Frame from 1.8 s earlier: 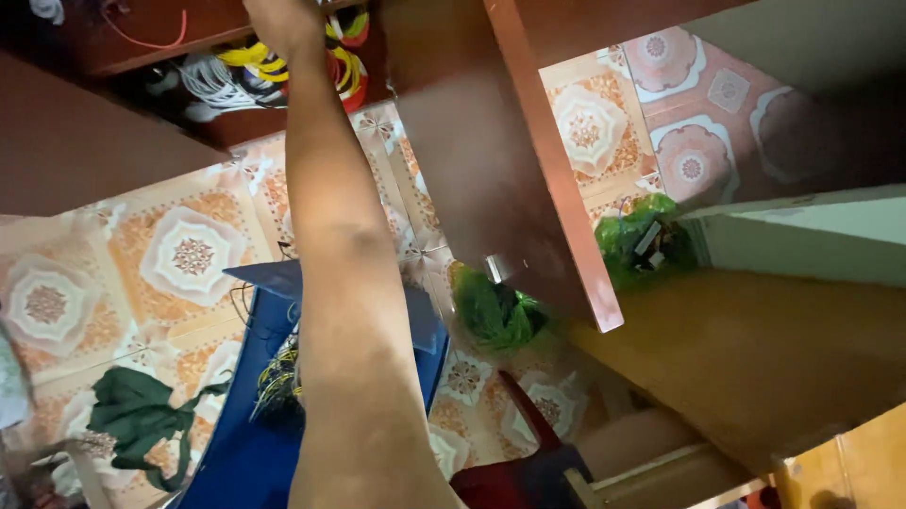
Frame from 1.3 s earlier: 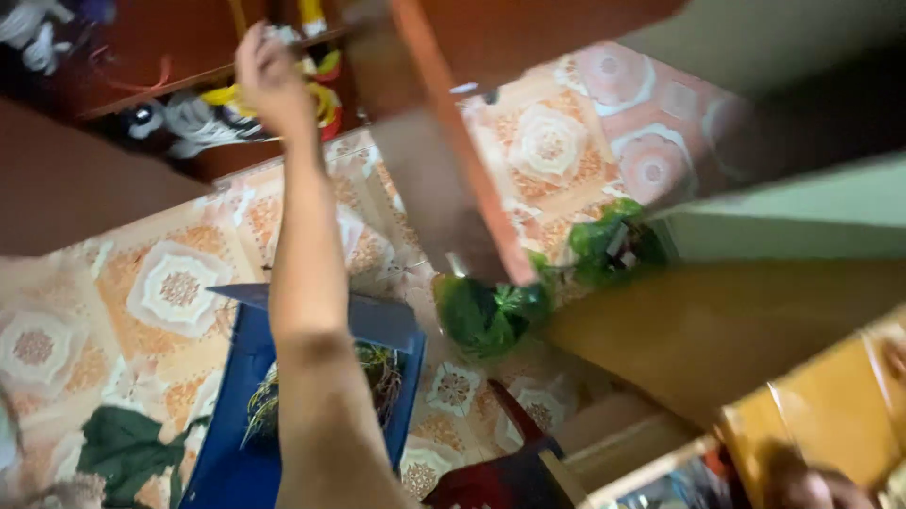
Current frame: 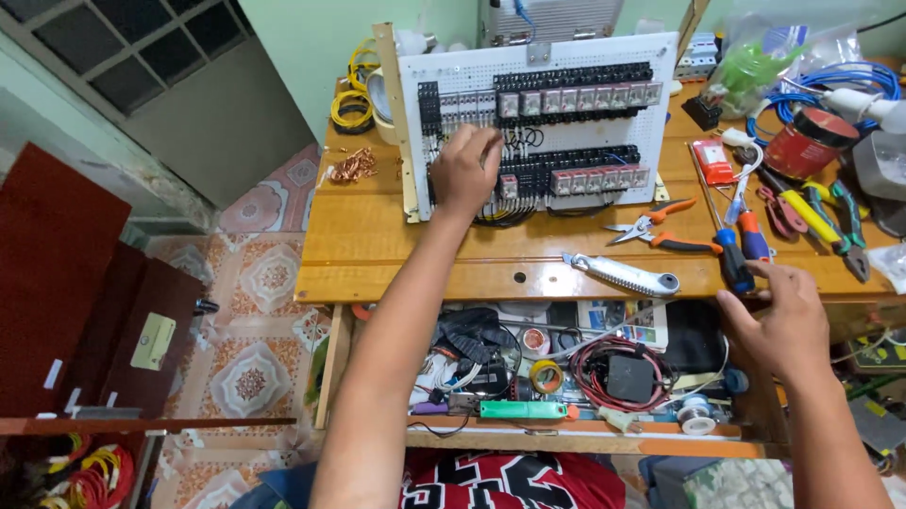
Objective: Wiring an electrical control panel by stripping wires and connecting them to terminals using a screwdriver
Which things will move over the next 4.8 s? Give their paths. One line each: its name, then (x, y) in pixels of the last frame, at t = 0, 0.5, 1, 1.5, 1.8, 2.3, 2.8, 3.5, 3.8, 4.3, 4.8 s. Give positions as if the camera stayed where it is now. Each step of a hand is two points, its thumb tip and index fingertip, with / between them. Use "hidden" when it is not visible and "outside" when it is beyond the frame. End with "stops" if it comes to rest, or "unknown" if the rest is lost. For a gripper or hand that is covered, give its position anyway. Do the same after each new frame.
blue and black screwdriver: (728, 246) (708, 230) (750, 221) (617, 203) (559, 175) (546, 168) (525, 171) (510, 184) (503, 176) (518, 179) (527, 174)
left hand: (499, 142)/(497, 139) (474, 167)/(495, 154) (467, 174)/(497, 149) (497, 163)/(497, 160) (491, 161)/(493, 154) (492, 160)/(493, 156) (493, 162)/(494, 159) (490, 165)/(493, 162) (491, 166)/(494, 163) (492, 164)/(494, 163) (497, 169)/(490, 173)
right hand: (723, 298)/(746, 268) (714, 256)/(728, 231) (776, 249)/(785, 228) (636, 219)/(652, 205) (573, 188)/(580, 174) (559, 178)/(567, 167) (510, 197)/(532, 178) (533, 207)/(499, 199) (517, 203)/(519, 203) (520, 210)/(515, 194) (506, 193)/(530, 160)

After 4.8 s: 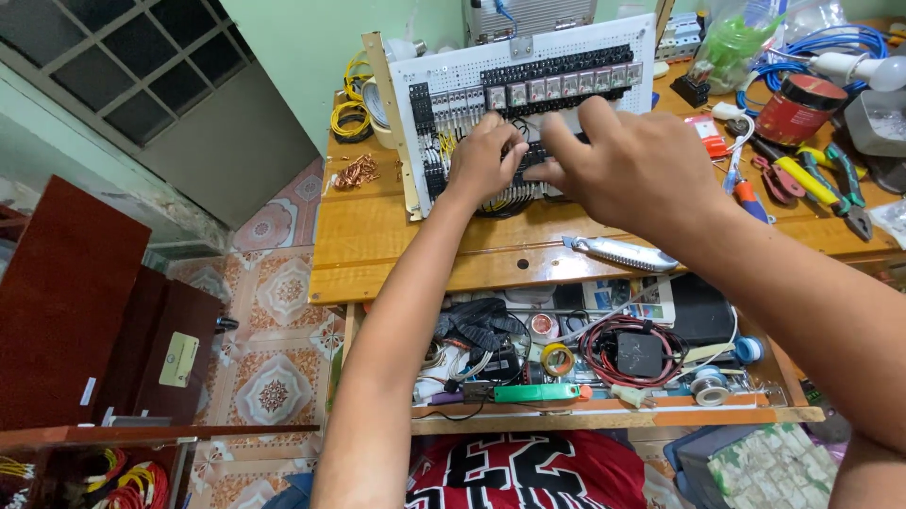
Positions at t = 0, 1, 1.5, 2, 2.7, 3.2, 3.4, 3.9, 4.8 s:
blue and black screwdriver: (558, 141) (555, 135) (578, 140) (557, 128) (548, 153) (578, 176) (574, 174) (570, 173) (551, 175)
left hand: (522, 146)/(516, 150) (525, 142)/(521, 130) (506, 148)/(523, 129) (507, 146)/(525, 128) (504, 148)/(526, 128) (503, 149)/(522, 128) (504, 149)/(522, 128) (507, 147)/(524, 128) (500, 154)/(524, 126)
right hand: (536, 162)/(561, 128) (552, 159)/(553, 126) (567, 160)/(554, 129) (556, 156)/(541, 109) (543, 139)/(570, 136) (582, 171)/(603, 166) (579, 173)/(601, 170) (573, 174)/(597, 176) (561, 215)/(556, 188)

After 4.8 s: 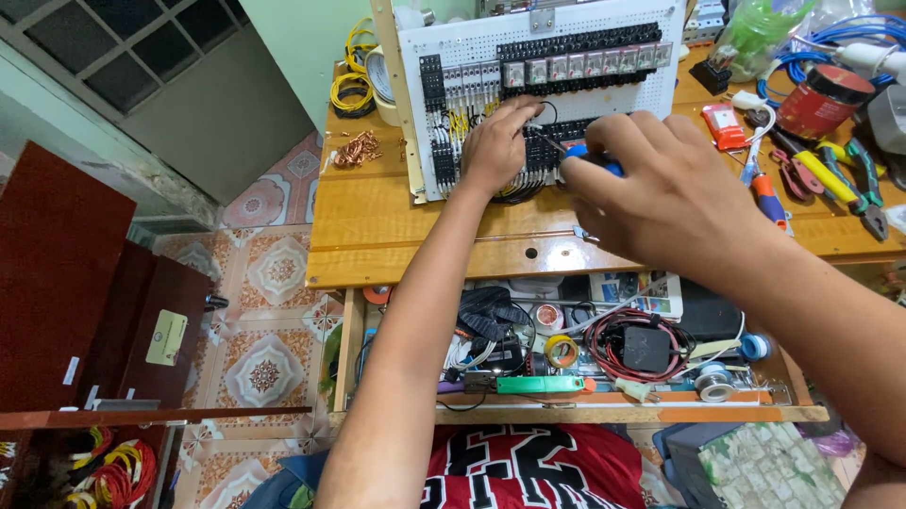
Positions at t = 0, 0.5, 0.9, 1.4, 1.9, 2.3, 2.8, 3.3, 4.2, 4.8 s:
blue and black screwdriver: (578, 156) (580, 179) (586, 165) (603, 156) (583, 174) (559, 184) (583, 185) (601, 174) (730, 159) (816, 212)
left hand: (512, 132)/(538, 104) (513, 135)/(540, 101) (512, 134)/(542, 100) (515, 133)/(528, 101) (481, 209)/(488, 194) (477, 210)/(488, 196) (478, 211)/(489, 197) (478, 210)/(488, 197) (486, 209)/(490, 202) (491, 217)/(493, 204)
right hand: (585, 200)/(583, 170) (578, 210)/(568, 200) (582, 204)/(584, 192) (603, 189)/(592, 153) (578, 183)/(597, 162) (578, 169)/(605, 165) (590, 178)/(600, 158) (582, 181)/(609, 126) (689, 167)/(720, 144) (785, 231)/(803, 214)

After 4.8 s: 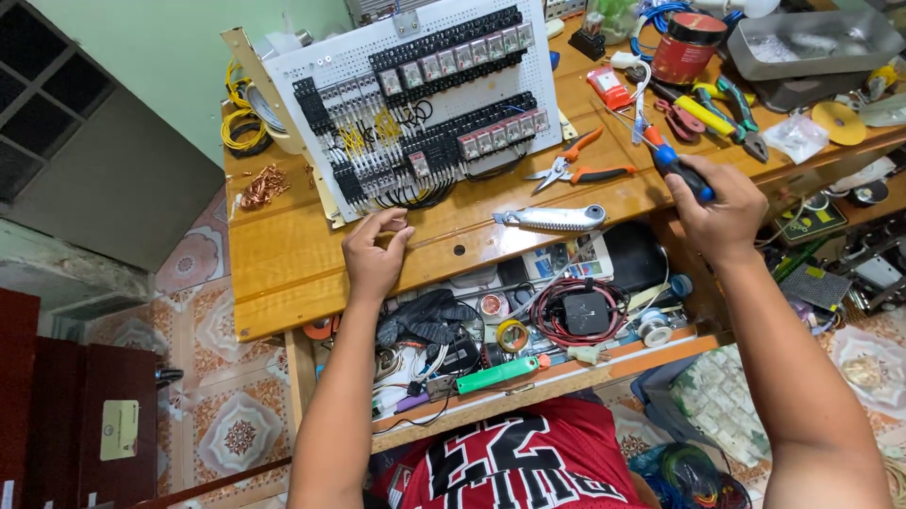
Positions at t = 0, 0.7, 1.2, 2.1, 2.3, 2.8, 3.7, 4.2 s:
blue and black screwdriver: (668, 160) (615, 162) stops
short black jumper wire: (396, 230) (396, 236) (425, 246) (450, 238) (448, 235) (445, 236) (443, 237) (446, 252)
left hand: (408, 227)/(405, 214) (414, 227)/(412, 216) (434, 254)/(420, 223) (443, 246)/(436, 248) (440, 241)/(431, 245) (436, 243)/(428, 245) (433, 244)/(426, 244) (442, 251)/(434, 255)
right hand: (671, 177)/(682, 158) (606, 181)/(606, 159) (438, 247)/(435, 247) (460, 241)/(471, 241) (457, 235)/(469, 240) (458, 231)/(466, 232) (461, 238)/(468, 239) (460, 256)/(466, 255)

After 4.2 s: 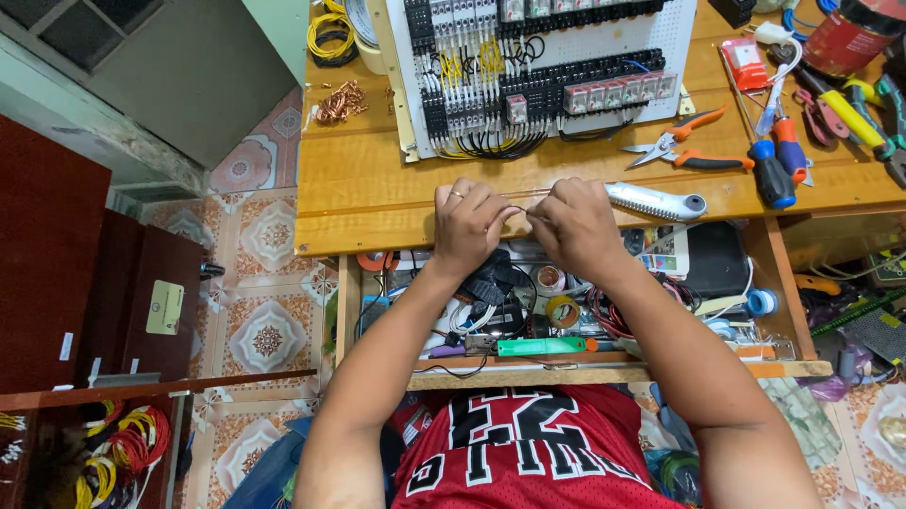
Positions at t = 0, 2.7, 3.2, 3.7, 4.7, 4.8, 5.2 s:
long black wire: (462, 376) hidden hidden hidden (514, 302) (514, 301) (626, 187)

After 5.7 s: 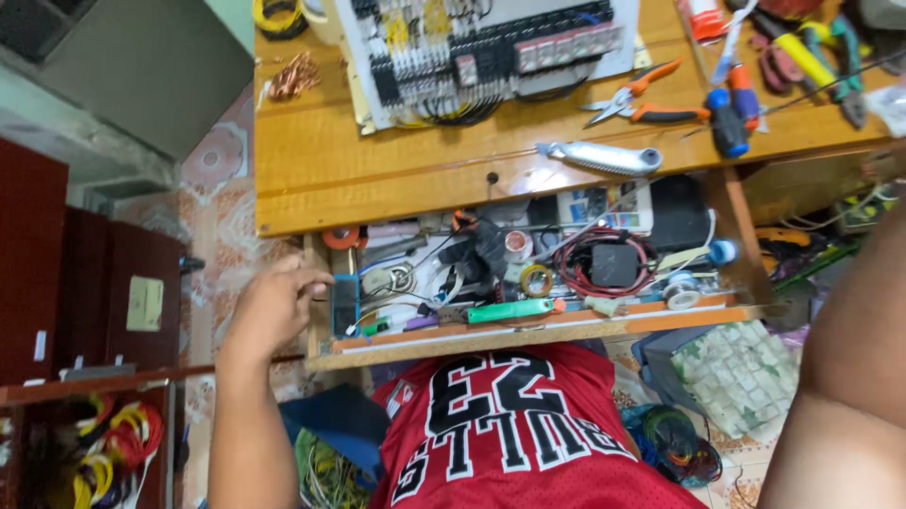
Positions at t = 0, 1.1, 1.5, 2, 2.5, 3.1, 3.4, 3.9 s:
silver utility knife: (602, 156) (602, 156) (602, 156) (586, 158) (538, 171) (565, 171) (536, 178) (527, 183)
long black wire: (736, 119) (526, 169) (547, 149) (463, 144) (478, 150) (476, 163) (478, 151) (482, 163)
left hand: (323, 283)/(330, 278) (510, 171)/(513, 188) (479, 177)/(481, 189) (442, 159)/(451, 161) (462, 165)/(473, 164) (453, 158)/(469, 171) (458, 163)/(468, 164) (465, 166)/(481, 165)
right hand: (887, 20)/(841, 49) (593, 111)/(569, 120) (668, 82)/(646, 88) (565, 169)/(568, 142) (528, 167)/(532, 132) (561, 146)/(541, 137) (540, 155)/(513, 159) (522, 178)/(520, 183)

